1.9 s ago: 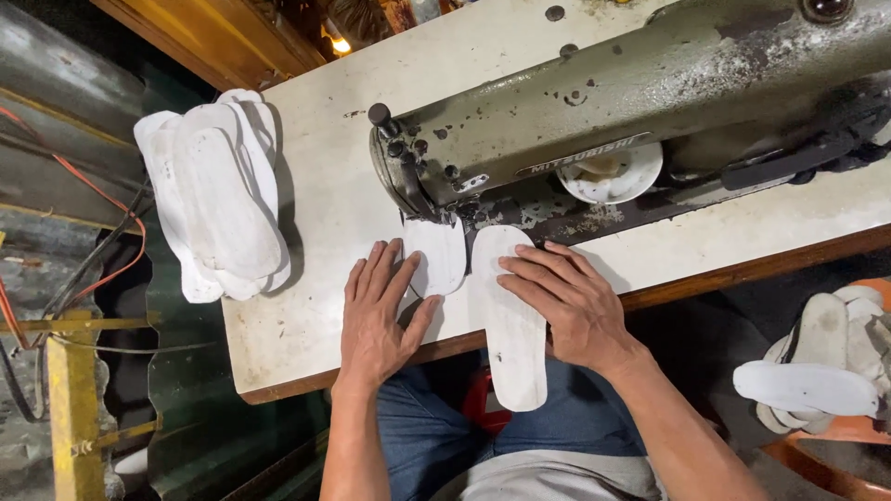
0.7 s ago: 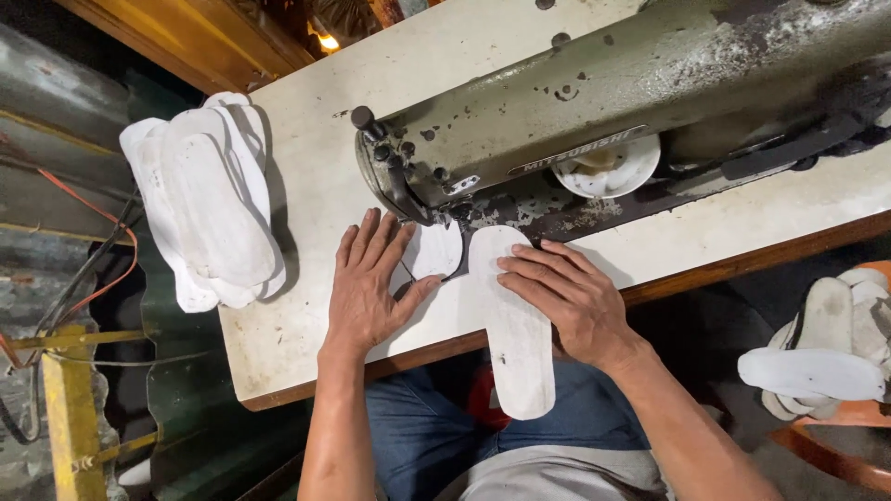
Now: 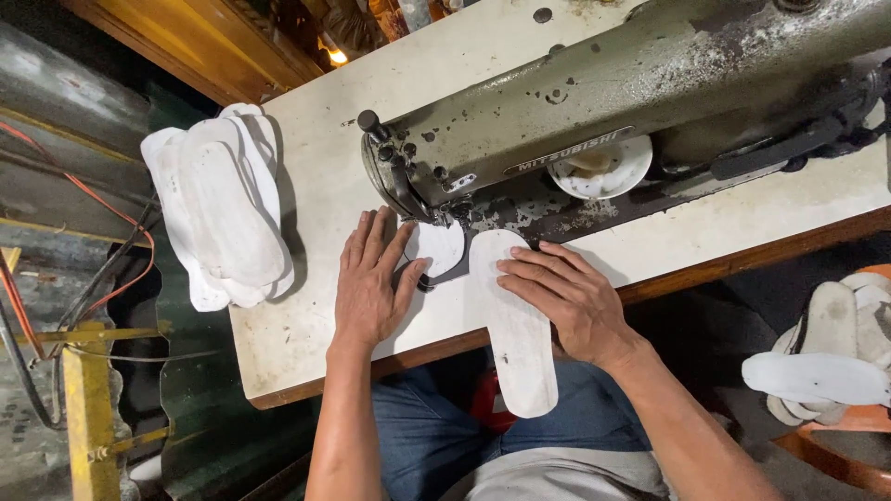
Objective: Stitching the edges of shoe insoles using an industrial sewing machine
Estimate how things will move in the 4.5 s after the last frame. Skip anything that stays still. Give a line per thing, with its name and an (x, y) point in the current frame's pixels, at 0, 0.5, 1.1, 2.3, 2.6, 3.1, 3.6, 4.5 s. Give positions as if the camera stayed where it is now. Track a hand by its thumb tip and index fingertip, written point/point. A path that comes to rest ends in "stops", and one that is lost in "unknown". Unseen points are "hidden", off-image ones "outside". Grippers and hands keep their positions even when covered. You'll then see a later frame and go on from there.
white insole: (432, 239) (429, 232) (423, 226) (397, 192) (393, 188) (374, 173) (350, 180) (358, 226)
white insole: (515, 323) (516, 325) (490, 340) (473, 315) (469, 313) (462, 308) (460, 298) (456, 281)
left hand: (425, 262)/(412, 224) (414, 240)/(400, 204) (419, 237)/(390, 204) (428, 251)/(398, 217) (425, 247)/(400, 212) (412, 237)/(401, 211) (372, 224)/(360, 232) (381, 270)/(342, 255)
right hand: (522, 295)/(496, 284) (521, 298)/(496, 287) (499, 311)/(465, 306) (515, 321)/(453, 280) (506, 326)/(453, 278) (500, 325)/(457, 278) (499, 327)/(452, 273) (500, 333)/(455, 283)

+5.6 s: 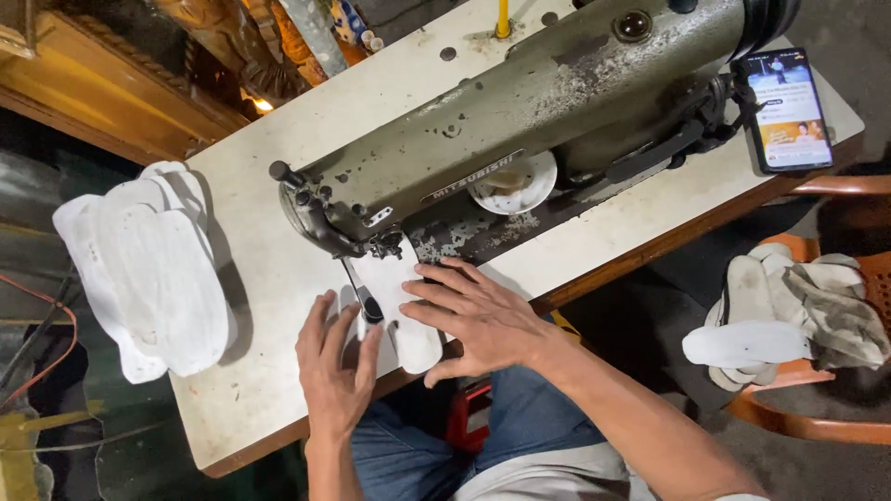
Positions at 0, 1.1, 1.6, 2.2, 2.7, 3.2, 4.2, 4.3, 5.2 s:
white insole: (400, 295) (399, 289) (397, 281) (396, 273) (397, 263) (392, 259) (386, 259) (387, 260) (393, 253)
left hand: (376, 331)/(355, 306) (418, 355)/(388, 317) (427, 335)/(376, 292) (421, 321)/(379, 282) (408, 315)/(386, 286) (341, 263)/(340, 241) (355, 260)/(355, 247) (356, 258)/(355, 248) (346, 253)/(333, 229)
right hand: (427, 387)/(401, 306) (418, 311)/(425, 275) (420, 311)/(420, 282) (422, 311)/(419, 286) (426, 312)/(421, 290) (424, 314)/(419, 292) (416, 325)/(405, 290) (415, 325)/(407, 291) (417, 317)/(416, 289)

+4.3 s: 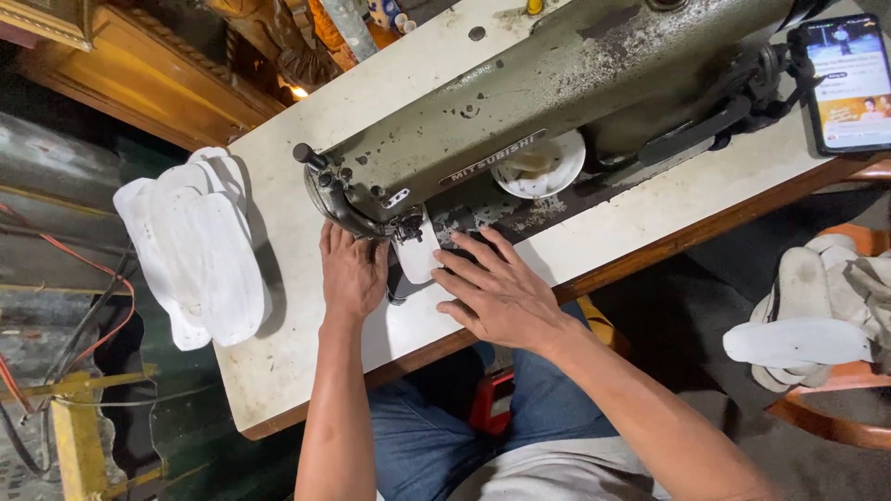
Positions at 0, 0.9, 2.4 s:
left hand: (384, 242)/(384, 232) (375, 236)/(363, 213) (393, 255)/(371, 243)
right hand: (438, 308)/(432, 274) (439, 300)/(440, 273) (592, 353)/(598, 327)

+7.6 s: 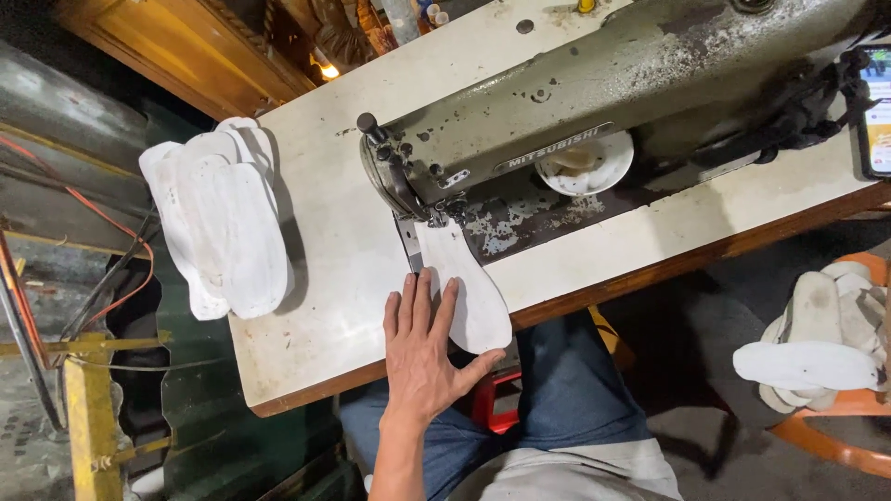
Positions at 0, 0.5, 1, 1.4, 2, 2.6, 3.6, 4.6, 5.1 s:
white insole: (459, 283) (459, 281) (458, 278) (461, 276) (459, 270) (458, 264) (452, 258) (449, 250) (447, 245)
left hand: (502, 351)/(454, 279) (501, 351)/(452, 280) (500, 349)/(450, 279) (499, 340)/(452, 280) (490, 332)/(451, 280) (459, 289)/(428, 246) (441, 278)/(421, 246) (453, 286)/(421, 247) (438, 278)/(426, 249)

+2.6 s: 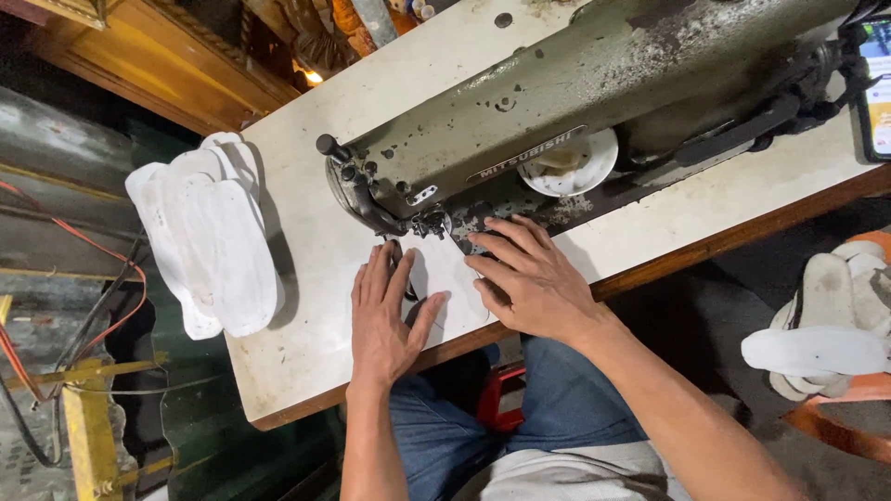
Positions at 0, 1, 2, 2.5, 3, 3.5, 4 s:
white insole: (443, 271) (436, 265) (433, 258) (431, 253) (430, 248) (429, 242) (427, 237)
left hand: (445, 296)/(412, 254) (427, 286)/(406, 254) (439, 294)/(406, 256) (424, 286)/(411, 256) (419, 285)/(409, 256) (399, 275)/(393, 245) (391, 230)/(386, 196)
right hand: (476, 281)/(468, 265) (467, 300)/(466, 265) (465, 303)/(468, 265) (466, 302)/(466, 270) (464, 306)/(459, 272) (462, 310)/(454, 275) (469, 291)/(448, 265)

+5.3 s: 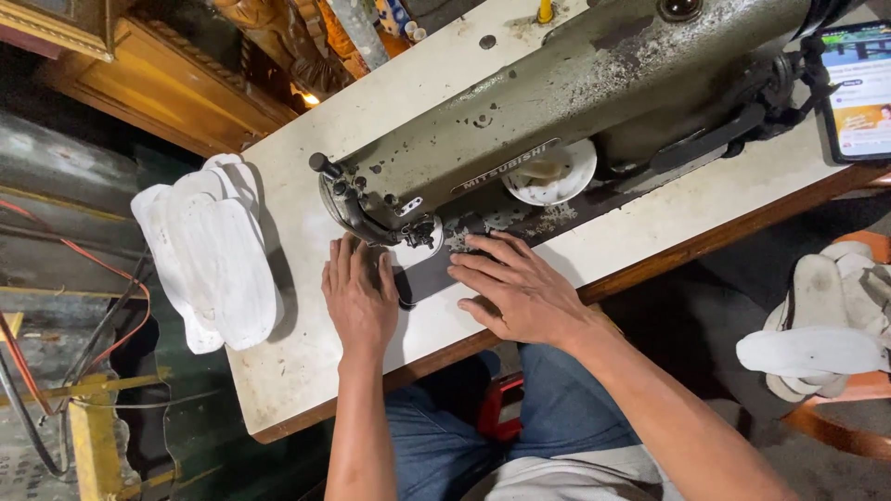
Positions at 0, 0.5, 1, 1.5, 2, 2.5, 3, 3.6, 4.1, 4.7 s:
white insole: (406, 248) (380, 275) (414, 294) (419, 298) (429, 299) (431, 285) (426, 289) (414, 286) (412, 291) (404, 274)
white insole: (810, 351) (810, 351) (810, 351) (810, 351) (810, 351) (823, 349) (816, 350) (718, 353) (572, 357) (433, 348)
left hand: (384, 257)/(367, 242) (414, 315)/(393, 294) (456, 356)/(434, 331) (456, 372)/(429, 338) (459, 367)/(432, 333) (453, 363)/(429, 322) (453, 360)/(431, 321) (441, 352)/(421, 316) (443, 370)/(421, 319) (420, 369)/(432, 344)
right hand: (461, 305)/(449, 276) (461, 308)/(453, 267) (462, 307)/(454, 268) (470, 313)/(467, 279) (685, 357)/(700, 332) (737, 372)/(767, 338) (757, 362)/(760, 351) outside (626, 320)/(621, 301) (462, 355)/(457, 337)

